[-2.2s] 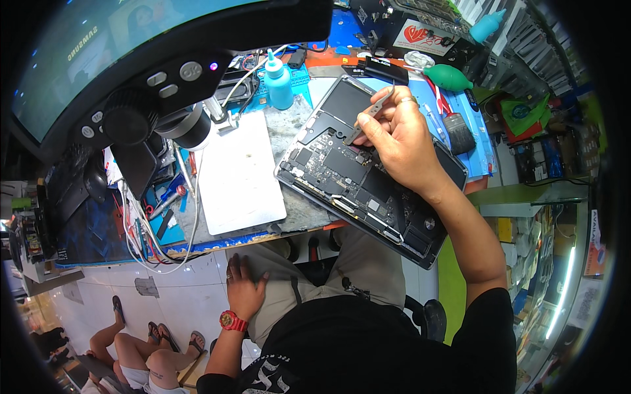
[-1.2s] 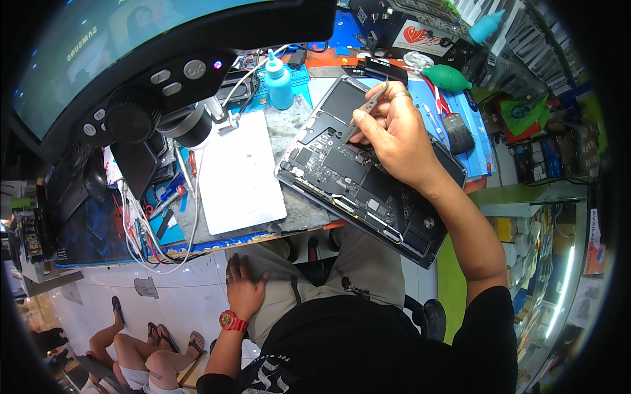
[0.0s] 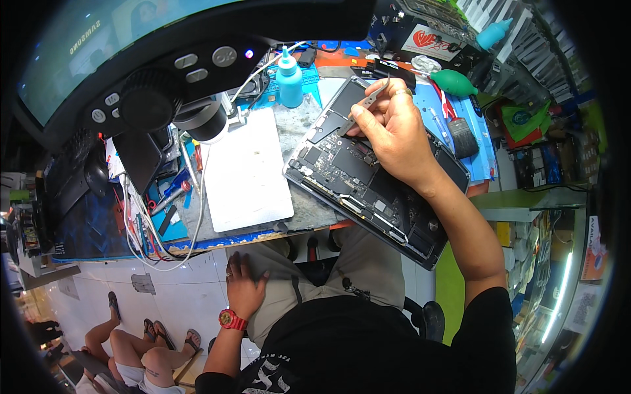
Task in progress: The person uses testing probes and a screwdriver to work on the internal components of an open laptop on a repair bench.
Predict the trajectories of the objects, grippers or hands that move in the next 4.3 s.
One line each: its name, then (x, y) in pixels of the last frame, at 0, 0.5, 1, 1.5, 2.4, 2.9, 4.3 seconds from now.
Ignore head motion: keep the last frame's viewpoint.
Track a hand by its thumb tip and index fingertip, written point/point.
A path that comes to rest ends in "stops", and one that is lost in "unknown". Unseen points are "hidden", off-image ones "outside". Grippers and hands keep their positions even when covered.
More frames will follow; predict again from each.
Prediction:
flat metal pry tool: (364, 104) (363, 104) (361, 102) (362, 102) (381, 94) (460, 125) (463, 137)
right hand: (354, 109)/(363, 94) (354, 107)/(364, 93) (352, 106)/(361, 90) (351, 106)/(360, 89) (369, 94)/(377, 79) (460, 128)/(467, 124) (348, 130)/(355, 128)

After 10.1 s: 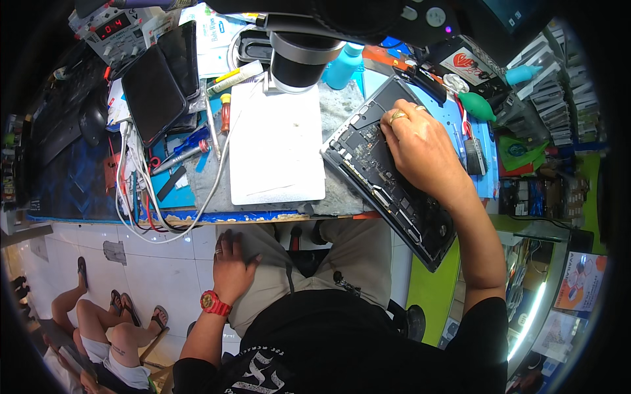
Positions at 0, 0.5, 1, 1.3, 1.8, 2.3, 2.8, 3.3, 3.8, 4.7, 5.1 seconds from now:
right hand: (386, 128)/(391, 125) (385, 125)/(391, 125) (387, 127)/(392, 123) (388, 138)/(388, 132) (390, 135)/(389, 131) (395, 134)/(388, 127) (416, 130)/(407, 123) (398, 141)/(400, 134) (395, 137)/(399, 135) stops

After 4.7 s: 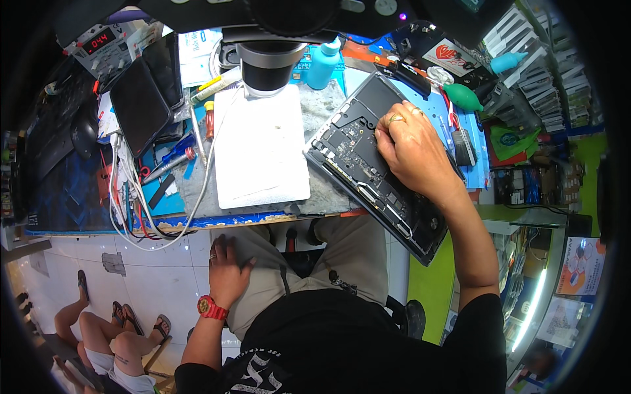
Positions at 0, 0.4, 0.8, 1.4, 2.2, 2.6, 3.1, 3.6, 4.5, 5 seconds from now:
right hand: (380, 134)/(385, 131) (380, 133)/(385, 130) (379, 135)/(385, 132) (384, 139)/(382, 131) (383, 134)/(383, 132) (381, 134)/(384, 131) (381, 135)/(382, 132) (380, 135)/(384, 133) (397, 149)/(378, 134) (404, 132)/(387, 114)

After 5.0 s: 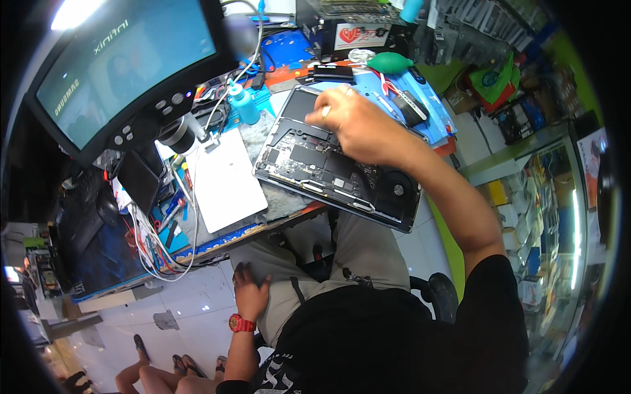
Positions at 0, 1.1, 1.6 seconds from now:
left hand: (269, 278)/(248, 264) outside (345, 324)/(338, 303)
right hand: (337, 124)/(315, 116) (386, 180)/(383, 168) (387, 167)/(378, 157)

